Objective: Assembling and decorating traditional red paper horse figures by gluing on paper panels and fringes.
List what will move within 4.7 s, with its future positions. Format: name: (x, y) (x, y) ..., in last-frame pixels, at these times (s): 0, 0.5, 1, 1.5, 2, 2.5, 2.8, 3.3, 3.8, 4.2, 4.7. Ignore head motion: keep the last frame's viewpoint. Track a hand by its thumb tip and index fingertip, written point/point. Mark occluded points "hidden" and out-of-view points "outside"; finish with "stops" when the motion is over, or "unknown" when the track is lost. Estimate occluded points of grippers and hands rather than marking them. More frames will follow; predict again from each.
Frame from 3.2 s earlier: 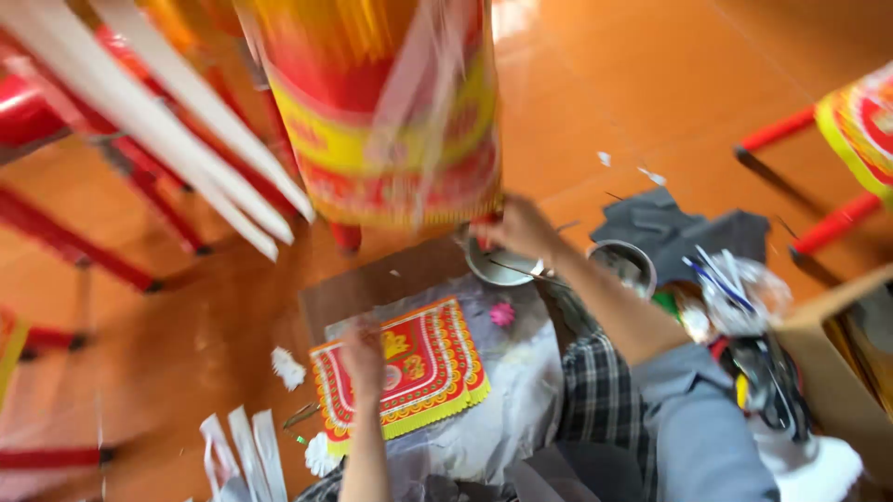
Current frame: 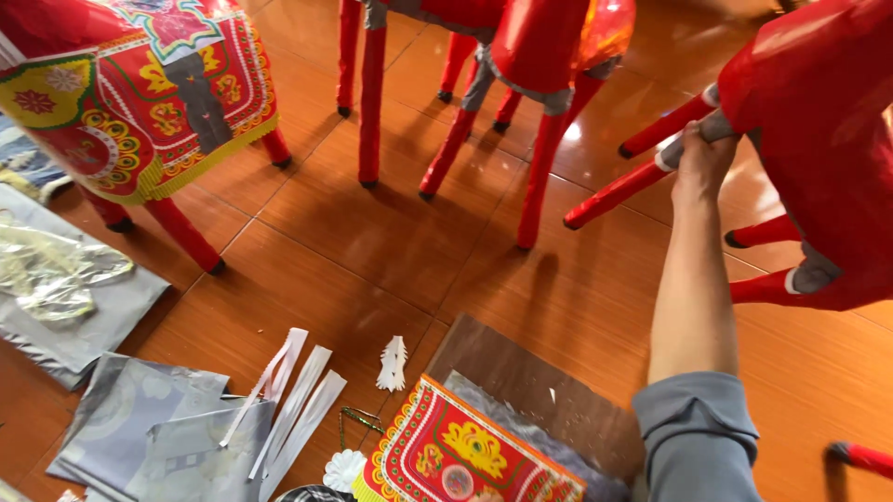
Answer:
plain red paper horse: (816, 146) (801, 408) (625, 474) (608, 430) (599, 416) (614, 420) (611, 411) (621, 418) (606, 413) (593, 432) (587, 437)
red fringed saddle panel: (467, 457) (467, 457) (467, 457) (467, 482) (448, 474) (448, 478) (468, 484) (480, 484) outside (482, 479) outside
red fringed saddle panel: hidden hidden hidden hidden outside outside (527, 461) hidden hidden hidden hidden
crumpled gray work sheet: (544, 443) (544, 443) (544, 443) (544, 443) (544, 443) (544, 443) (544, 443) (544, 443) (544, 443) (544, 443) outside
left hand: outside outside outside outside/(421, 458) (450, 496)/(435, 470) outside/(438, 483) (452, 501)/(436, 479) outside/(442, 485) (452, 500)/(438, 476) outside/(418, 500) outside
right hand: (693, 124)/(714, 105) (569, 368)/(594, 351) (444, 484)/(468, 468) outside outside outside outside outside outside outside outside

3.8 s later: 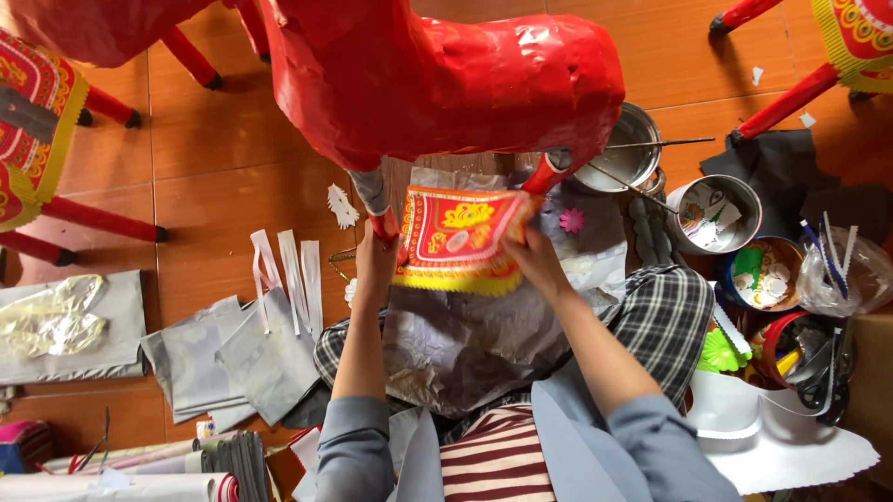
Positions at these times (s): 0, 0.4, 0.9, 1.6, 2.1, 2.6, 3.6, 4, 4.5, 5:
plain red paper horse: (446, 86) (445, 107) (444, 114) (444, 114) (438, 84) (444, 110) (461, 105) (458, 101) (459, 82) (471, 80)
red fringed saddle panel: (460, 240) (426, 216) (518, 292) (487, 297) (480, 272) stops
thin glue brush: (635, 190) (635, 190) (635, 190) (635, 190) (635, 190) (635, 190) (650, 201) (596, 207) (673, 141) (302, 130)
crumpled gray work sheet: (481, 321) (481, 321) (445, 317) (484, 307) stops
left hand: (401, 234)/(382, 227) (399, 253)/(381, 251) (428, 287)/(432, 283) (392, 277)/(387, 284) (382, 228)/(360, 215) (403, 249)/(382, 236) (412, 244)/(379, 215) (426, 294)/(416, 291) (395, 260)/(380, 256) (415, 223)/(380, 199)
right hand: (500, 239)/(504, 237) (443, 196)/(445, 194) (582, 297)/(580, 270) (550, 286)/(568, 254) (526, 179)/(542, 161) (537, 191)/(549, 176) (602, 187)/(601, 189) (601, 232)/(601, 215) (656, 204)/(655, 192) (434, 186)/(419, 153)

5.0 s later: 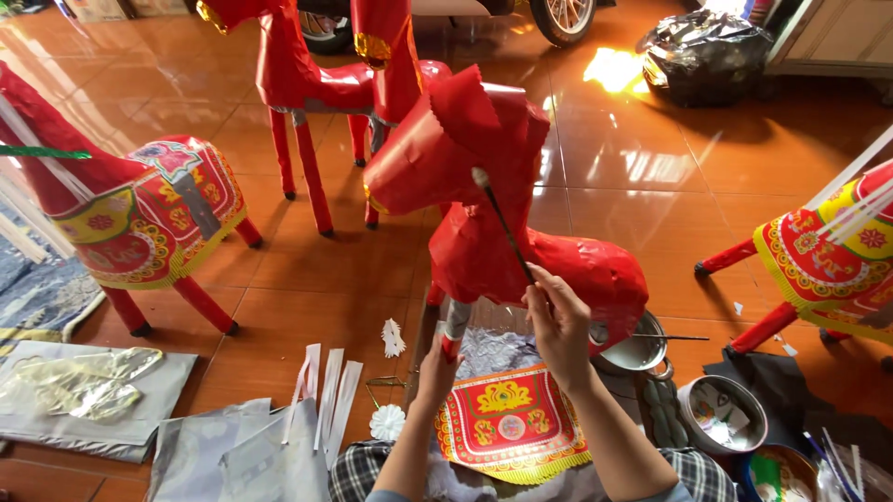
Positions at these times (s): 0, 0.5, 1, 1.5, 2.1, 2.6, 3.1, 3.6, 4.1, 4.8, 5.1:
thin glue brush: (505, 227) (515, 236) (493, 318) (640, 337) (512, 322) (543, 329) (520, 324) (639, 331) (633, 357) (614, 386) (657, 380)
left hand: (465, 358)/(443, 330) (463, 355)/(444, 336) (465, 359)/(447, 346) (463, 359)/(445, 345) (466, 359)/(446, 346) (464, 356)/(447, 344) (464, 357)/(446, 346) (465, 358)/(446, 346) (469, 366)/(443, 342) (502, 464)/(472, 419) (499, 457)/(467, 413)
right hand: (531, 288)/(527, 267) (533, 283)/(532, 263) (512, 354)/(502, 345) (618, 374)/(621, 364) (501, 352)/(504, 345) (532, 354)/(528, 348) (516, 354)/(509, 349) (624, 372)/(614, 363) (650, 373)/(640, 372) (636, 388)/(629, 384) (666, 400)/(657, 396)

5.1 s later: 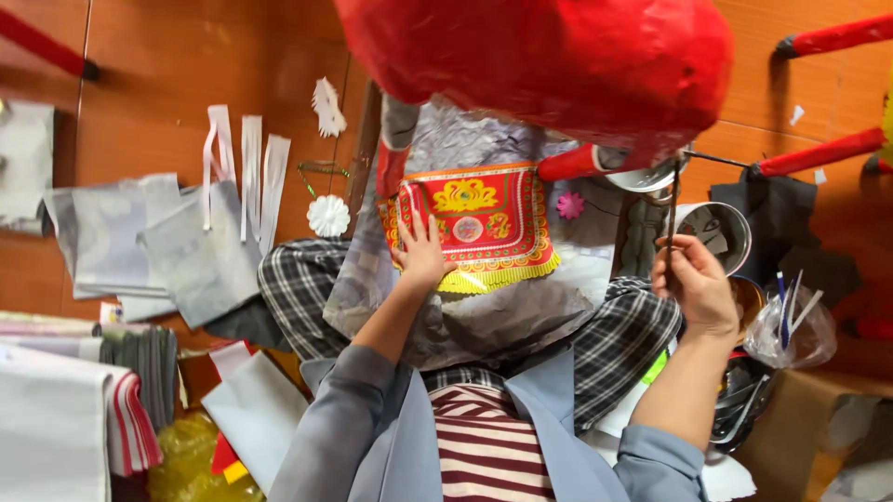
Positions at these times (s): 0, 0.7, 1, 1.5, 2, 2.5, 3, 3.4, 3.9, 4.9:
thin glue brush: (671, 223) (488, 213) (495, 223) (513, 213) (590, 185) (673, 155) (654, 189) stops
dark gray scalloped paper strip: hidden hidden hidden hidden hidden hidden hidden hidden (662, 204) (469, 231)
left hand: (460, 265)/(429, 216) (457, 269)/(430, 223) (452, 271)/(430, 223) (443, 264)/(431, 227) (430, 260)/(432, 224) (442, 242)/(437, 209) (433, 254)/(435, 230) (459, 265)/(463, 241) (450, 270)/(454, 247) (460, 215)/(457, 210)
right hand: (672, 252)/(662, 245) (521, 231)/(514, 223) (530, 230)/(525, 228) (539, 218)/(539, 221) (668, 245)/(667, 244) (621, 179)/(615, 173) (677, 218)/(679, 220) (632, 230)/(642, 227) (647, 231)/(655, 234) (472, 246)/(480, 233)

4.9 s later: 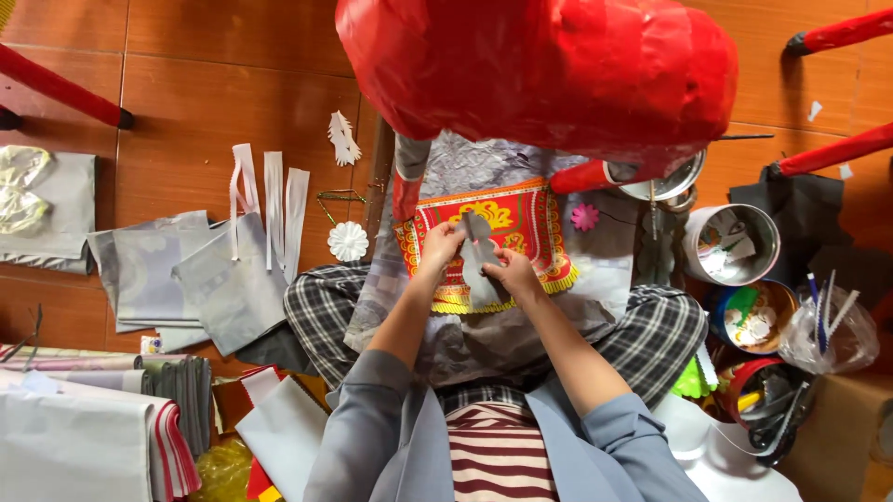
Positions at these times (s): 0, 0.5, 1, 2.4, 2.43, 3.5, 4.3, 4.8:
red fringed saddle panel: (488, 248) (488, 248) (488, 248) (513, 279) (510, 281) (541, 193) (552, 176) (547, 174)
dark gray scalloped paper strip: (480, 251) (491, 260) (492, 250) (517, 297) (518, 300) (544, 201) (542, 180) (551, 194)
left hand: (470, 236)/(467, 231) (486, 248)/(490, 218) (491, 267)/(497, 222) (498, 256)/(495, 251) (502, 257)/(497, 252) (422, 130)/(412, 129) (453, 111)/(450, 116) (658, 94)/(638, 31)
right hand: (484, 266)/(492, 253) (490, 262)/(504, 257) (491, 289)/(490, 288) (568, 283)/(568, 259) (567, 284)/(570, 254) (698, 150)/(694, 159) (701, 145)/(697, 153) (696, 146)/(696, 151)

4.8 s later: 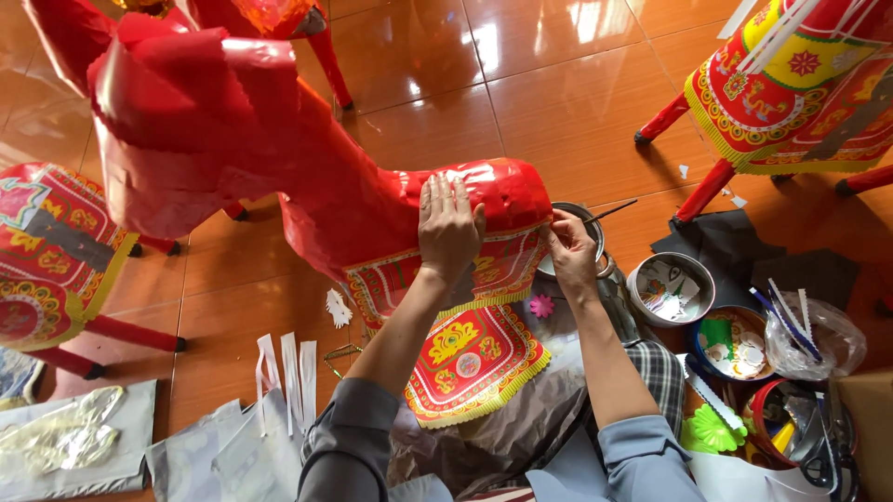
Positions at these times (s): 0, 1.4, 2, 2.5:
red fringed saddle panel: (453, 275) (451, 280) (435, 284) (435, 282)
dark gray scalloped paper strip: (462, 287) (454, 281) (443, 284) (444, 284)
left hand: (482, 206)/(458, 180) (472, 198)/(460, 163) (363, 264)/(271, 219) (364, 264)/(268, 211)
right hand: (537, 225)/(542, 228) (524, 256)/(520, 245) (409, 256)/(404, 188) (415, 248)/(407, 184)

